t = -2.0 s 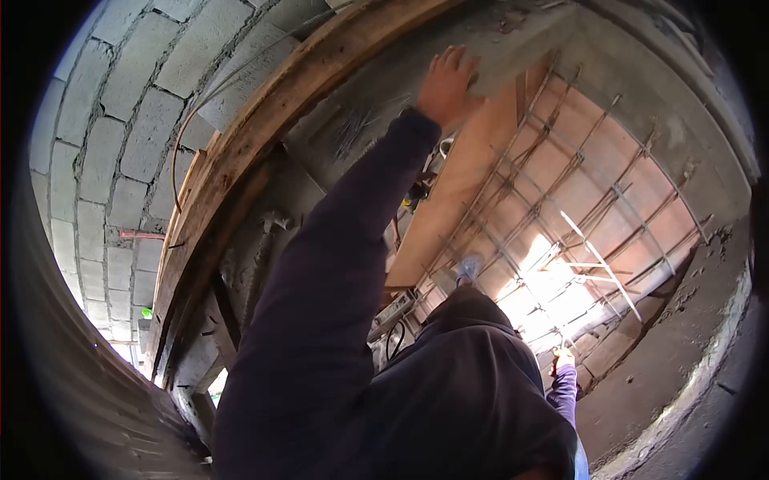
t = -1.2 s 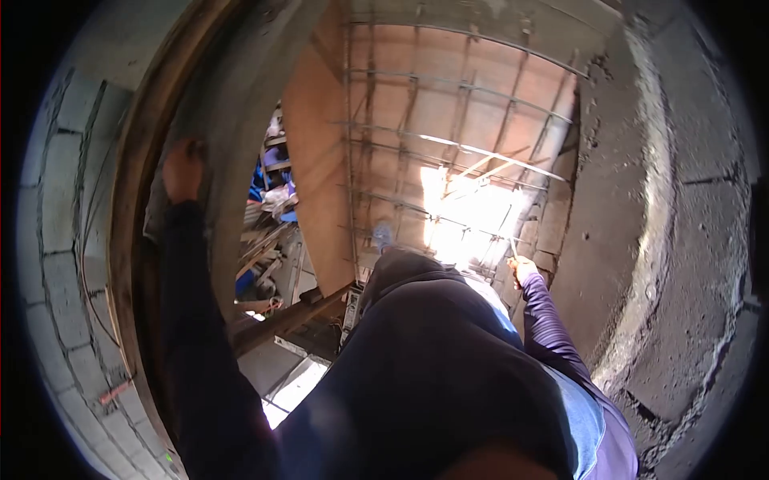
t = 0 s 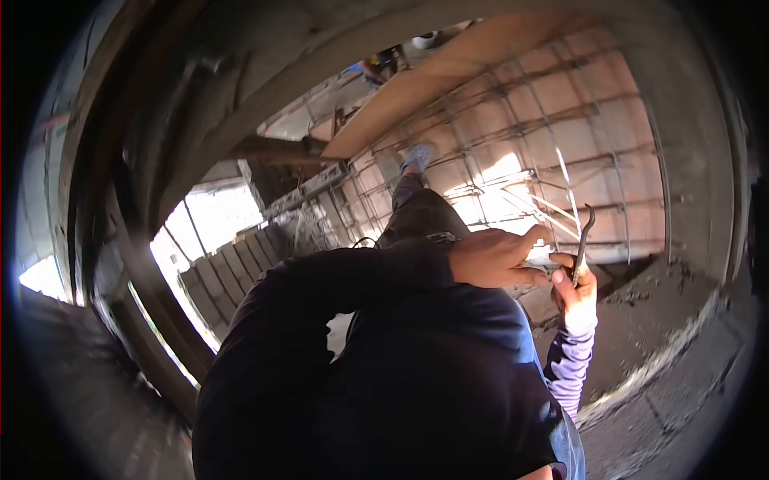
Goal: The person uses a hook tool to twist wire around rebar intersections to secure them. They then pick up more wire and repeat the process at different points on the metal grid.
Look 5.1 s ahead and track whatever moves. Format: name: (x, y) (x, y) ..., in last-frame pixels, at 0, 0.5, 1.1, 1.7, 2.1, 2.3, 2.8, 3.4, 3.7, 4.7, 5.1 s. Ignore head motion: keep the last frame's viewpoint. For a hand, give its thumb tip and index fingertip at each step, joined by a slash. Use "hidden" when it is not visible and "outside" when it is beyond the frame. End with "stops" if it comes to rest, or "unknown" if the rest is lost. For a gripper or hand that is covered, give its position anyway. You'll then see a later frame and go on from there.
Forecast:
metal rebar-tying hook: (582, 248) (542, 187) (514, 169) (524, 164) (528, 224) (545, 220) (654, 304) (613, 336) (556, 243) (584, 171) (584, 148)
short piece of tie wire: (552, 254) (514, 212) (487, 205) (494, 200) (511, 228) (535, 242) (624, 304) (608, 316) (560, 215) (570, 117) (582, 104)
left hand: (544, 277)/(539, 245) (519, 251)/(506, 213) (489, 221)/(487, 215) (491, 210)/(488, 213) (501, 237)/(495, 230) (530, 247)/(523, 240) (617, 287)/(612, 287) (606, 300)/(603, 295) (563, 205)/(556, 206) (578, 108)/(576, 113) (580, 100)/(579, 102)
right hand: (554, 272)/(553, 259) (526, 214)/(525, 226) (499, 198)/(497, 202) (503, 193)/(501, 200) (523, 242)/(536, 255) (542, 249)/(540, 260) (634, 315)/(621, 322) (600, 336)/(590, 335) (552, 240)/(539, 236) (567, 178)/(567, 177) (578, 152)/(577, 155)

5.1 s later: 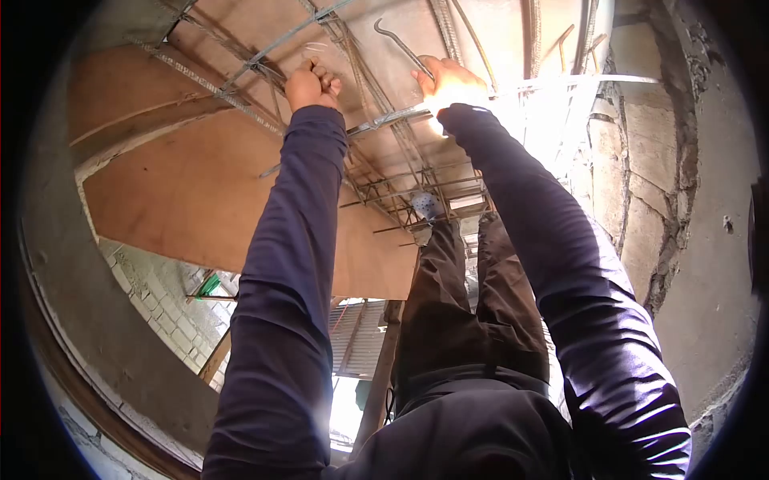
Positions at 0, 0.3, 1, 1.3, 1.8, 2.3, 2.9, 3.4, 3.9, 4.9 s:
metal rebar-tying hook: (408, 53) (410, 50) (405, 47) (405, 47) (396, 19) (365, 37) (350, 50) (337, 41) (336, 72) (355, 68)
short piece of tie wire: (317, 53) (324, 45) (324, 33) (324, 28) (318, 31) (323, 25) (325, 36) (324, 25) (326, 29) (320, 28)
left hand: (310, 61)/(316, 58) (313, 43)/(315, 41) (319, 35)/(319, 36) (322, 36)/(321, 38) (317, 39)/(318, 41) (318, 34)/(316, 41) (313, 45)/(328, 51) (327, 32)/(341, 41) (330, 26)/(342, 32) (321, 41)/(342, 45)
right hand: (418, 72)/(425, 66) (413, 67)/(424, 65) (416, 65)/(425, 67) (415, 65)/(425, 66) (393, 41)/(414, 38) (366, 41)/(363, 54) (346, 55)/(343, 72) (348, 64)/(360, 59) (328, 61)/(327, 78) (354, 81)/(363, 83)

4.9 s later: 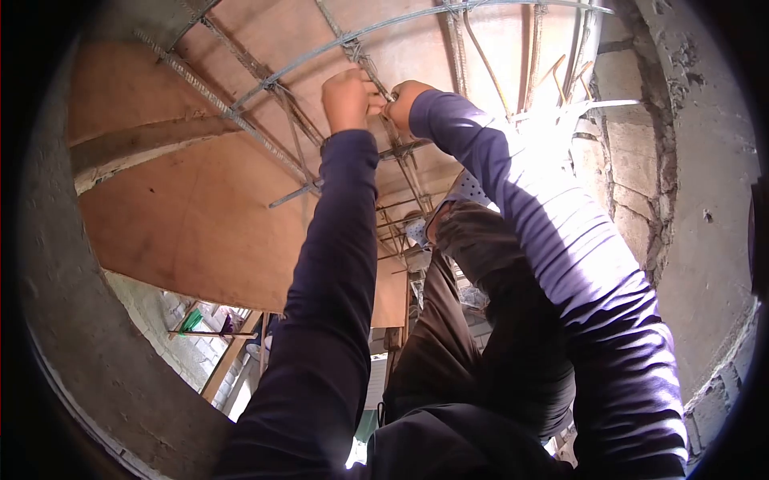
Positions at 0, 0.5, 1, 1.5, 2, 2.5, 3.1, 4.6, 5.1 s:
metal rebar-tying hook: (387, 96) (401, 68) (399, 77) (401, 78) (415, 59) (414, 44) (384, 44) (404, 59) (413, 56)
left hand: (353, 65)/(372, 72) (355, 40)/(333, 36) (361, 49)/(330, 39) (358, 57)/(329, 37) (325, 16)/(318, 31) (352, 23)/(324, 48) stops
right hand: (388, 109)/(392, 111) (433, 94)/(435, 90) (407, 90)/(412, 106) (407, 92)/(422, 101) (425, 64)/(430, 72) (424, 53)/(422, 47) (402, 66)/(408, 57) (415, 67)/(424, 83) (418, 58)/(428, 69)

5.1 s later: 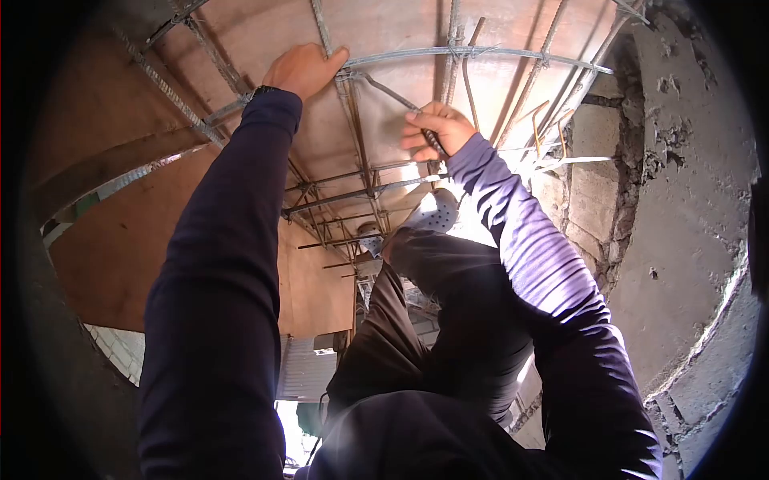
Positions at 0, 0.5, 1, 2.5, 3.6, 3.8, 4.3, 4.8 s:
metal rebar-tying hook: (406, 103) (392, 106) (391, 98) (376, 103) (550, 244) (615, 332) outside outside
left hand: (344, 50)/(316, 69) (343, 50)/(315, 69) (342, 52)/(315, 69) (345, 53)/(317, 66) (336, 72)/(312, 71) (358, 140)/(345, 123) (524, 456)/(539, 438) (440, 458)/(452, 444)
right hand: (412, 108)/(418, 118) (388, 124)/(394, 134) (408, 105)/(410, 130) (379, 100)/(384, 134) (546, 263)/(533, 244) (578, 342)/(570, 352) outside outside

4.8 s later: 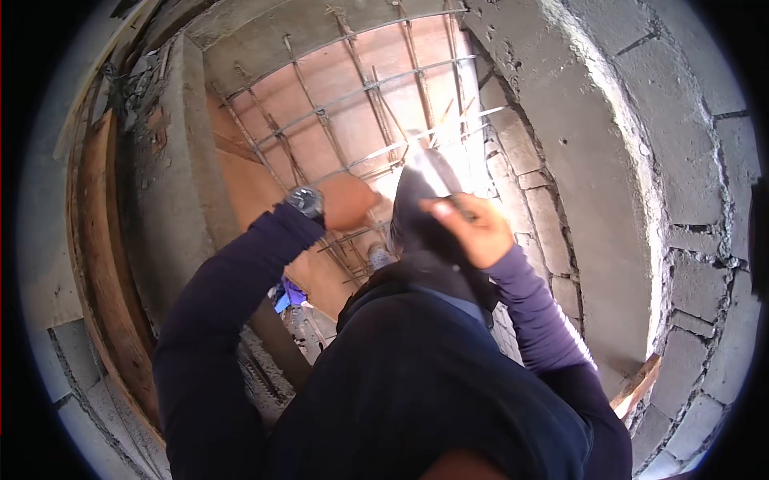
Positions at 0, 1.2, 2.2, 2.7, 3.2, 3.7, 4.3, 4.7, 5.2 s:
metal rebar-tying hook: (439, 186) (677, 173) (662, 147) (564, 123) (479, 116) (450, 133) (496, 83) (499, 90) (494, 94)
bent rusty steel rod: (465, 112) (465, 112) (465, 112) (465, 112) (465, 112) (466, 110) (490, 98) stops
left hand: (369, 220)/(372, 204) (217, 135)/(194, 109) (216, 159)/(175, 142) (219, 190)/(176, 178) (210, 193)/(174, 183) (197, 207)/(171, 190) (204, 193)/(170, 181) (186, 215)/(169, 195) (163, 237)/(172, 204)
right hand: (441, 212)/(432, 207) (663, 166)/(653, 166) (649, 145)/(643, 151) (499, 174)/(498, 174) (472, 126)/(476, 130) (455, 116)/(463, 119) (490, 97)/(492, 98) (487, 98)/(486, 97) (485, 103)/(484, 103)

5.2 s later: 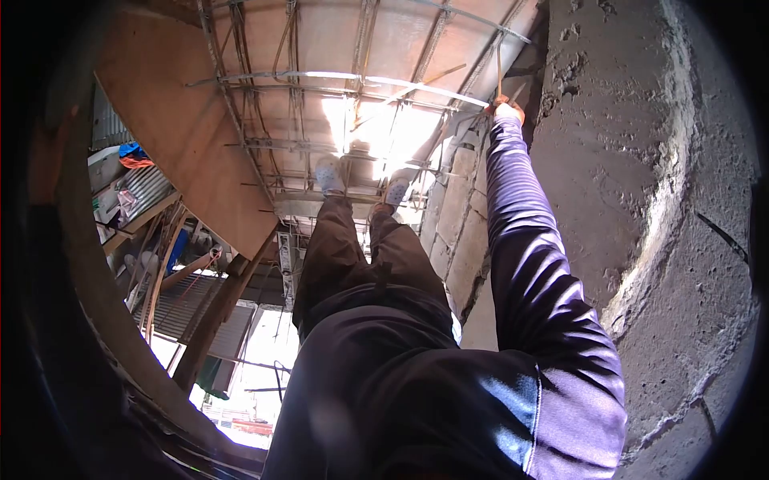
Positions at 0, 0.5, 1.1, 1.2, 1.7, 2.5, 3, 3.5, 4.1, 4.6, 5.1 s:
metal rebar-tying hook: (515, 95) (514, 89) (400, 94) (401, 94) (438, 104) (429, 109) (461, 70) (431, 205) (457, 209) (471, 207) (459, 193)
bent rusty steel rod: (434, 79) (434, 79) (439, 79) (443, 78) (467, 78) (453, 74) (449, 72) (447, 74) hidden hidden hidden
right hand: (497, 97)/(496, 95) (496, 97)/(496, 97) (415, 80)/(427, 89) (420, 80)/(428, 89) (462, 84)/(464, 90) (447, 80)/(448, 80) (446, 88)/(448, 86) (428, 218)/(429, 217) (448, 222)/(449, 227) (462, 222)/(464, 226) (449, 214)/(449, 218)

